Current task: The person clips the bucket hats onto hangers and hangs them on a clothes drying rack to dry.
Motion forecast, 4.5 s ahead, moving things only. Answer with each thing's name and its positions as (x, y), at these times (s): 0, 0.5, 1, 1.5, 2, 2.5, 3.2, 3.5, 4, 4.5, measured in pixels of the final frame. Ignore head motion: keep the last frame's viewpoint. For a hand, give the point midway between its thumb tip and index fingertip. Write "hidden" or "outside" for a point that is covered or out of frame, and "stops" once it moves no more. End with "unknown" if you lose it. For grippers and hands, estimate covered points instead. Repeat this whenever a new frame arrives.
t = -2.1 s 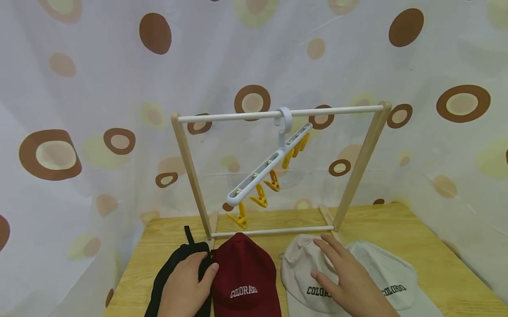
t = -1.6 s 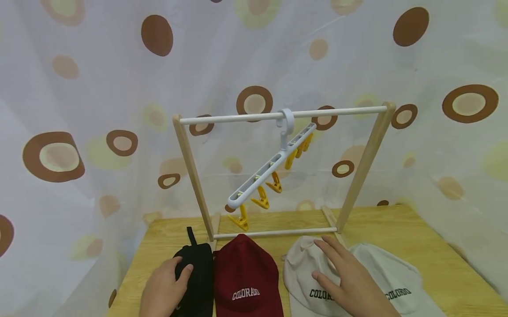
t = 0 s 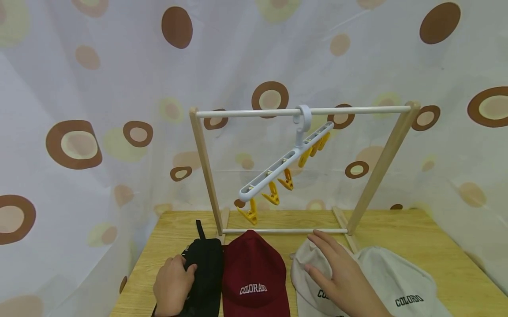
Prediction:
black cap with letter R: (199, 278) (201, 277) (199, 273) (197, 266) (203, 265) (209, 262) (204, 261) (206, 261) (209, 260) (214, 258)
left hand: (199, 263) (199, 264) (195, 257) (193, 251) (201, 253) (204, 251) (202, 254) (207, 254) (209, 253) (213, 253)
right hand: (309, 246) (308, 243) (301, 239) (292, 231) (283, 228) (272, 225) (260, 218) (257, 210) (249, 203) (244, 198)

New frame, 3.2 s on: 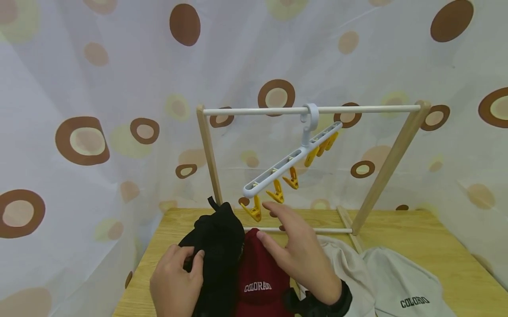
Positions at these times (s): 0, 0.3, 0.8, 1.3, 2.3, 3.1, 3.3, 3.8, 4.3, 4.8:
black cap with letter R: (214, 260) (218, 260) (221, 261) (225, 262) (228, 262) (244, 262) (247, 262) (252, 263) (256, 266) (257, 269)
left hand: (207, 251) (212, 251) (214, 251) (218, 251) (220, 251) (239, 242) (242, 238) (249, 234) (253, 229) (255, 227)
right hand: (265, 217) (263, 209) (255, 202) (250, 197) (255, 198) stops

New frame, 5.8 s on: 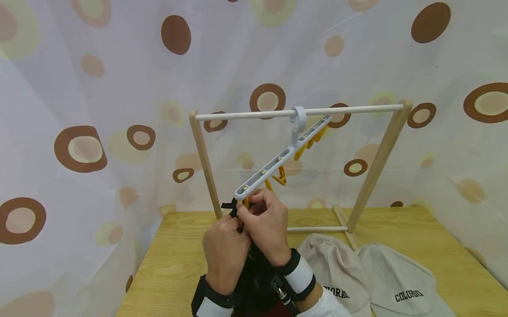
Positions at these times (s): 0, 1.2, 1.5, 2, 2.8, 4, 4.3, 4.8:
black cap with letter R: (252, 271) (248, 266) (249, 266) (240, 248) (208, 242) (211, 242) (216, 241) (225, 243)
white hanger with yellow clips: (290, 151) (291, 151) (287, 151) (283, 151) (249, 151) (241, 144) (243, 142) (243, 138)
left hand: (249, 225) (242, 219) (242, 221) (233, 213) (196, 211) (199, 216) (203, 218) (212, 218)
right hand: (251, 202) (243, 205) (244, 207) (255, 213) (301, 222) (340, 224) (353, 225) (369, 231)

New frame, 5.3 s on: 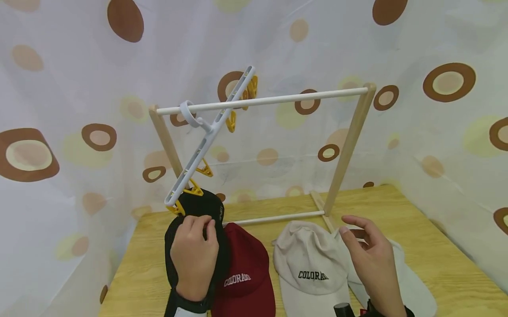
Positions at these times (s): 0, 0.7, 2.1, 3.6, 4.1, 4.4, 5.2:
maroon Colorado cap: (244, 272) (244, 272) (253, 269) (245, 263) (222, 270) (210, 270) (194, 270)
left hand: (218, 217) (248, 232) (246, 251) (244, 246) (228, 255) (221, 260) (211, 263)
right hand: (345, 219) (355, 226) (354, 235) (339, 214) (318, 196) (298, 188) (268, 184)

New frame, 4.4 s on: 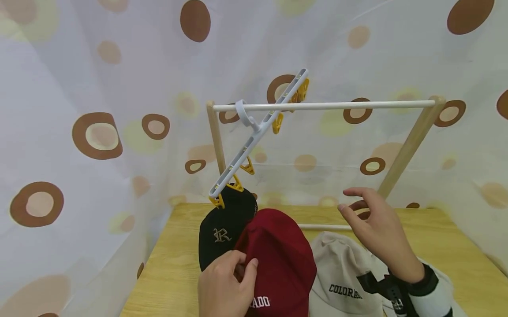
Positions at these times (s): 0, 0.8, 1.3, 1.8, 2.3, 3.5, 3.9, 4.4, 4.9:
maroon Colorado cap: (276, 269) (263, 268) (265, 270) (268, 271) (275, 273) (291, 280) (291, 279) (285, 273) (283, 258)
left hand: (259, 259) (249, 261) (251, 263) (253, 267) (260, 269) (279, 276) (279, 267) (273, 256) (271, 227)
right hand: (343, 198) (311, 190) (290, 178) (274, 171) (256, 166) (247, 165) (247, 167) (249, 169) (253, 172)

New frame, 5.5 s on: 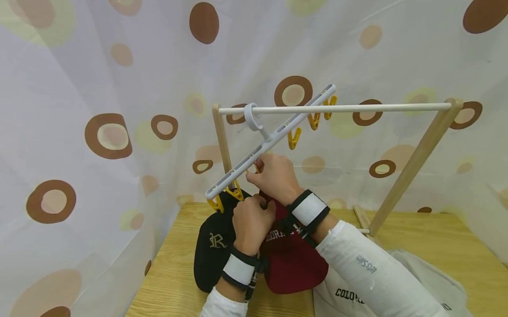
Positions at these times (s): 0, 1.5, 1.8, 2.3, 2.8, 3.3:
maroon Colorado cap: (289, 245) (288, 234) (287, 232) (281, 229) (283, 224) (287, 219)
left hand: (273, 207) (270, 195) (268, 194) (266, 195) (270, 195) (274, 197)
right hand: (261, 174) (264, 172) (263, 172) (260, 173) (262, 175) (286, 178)

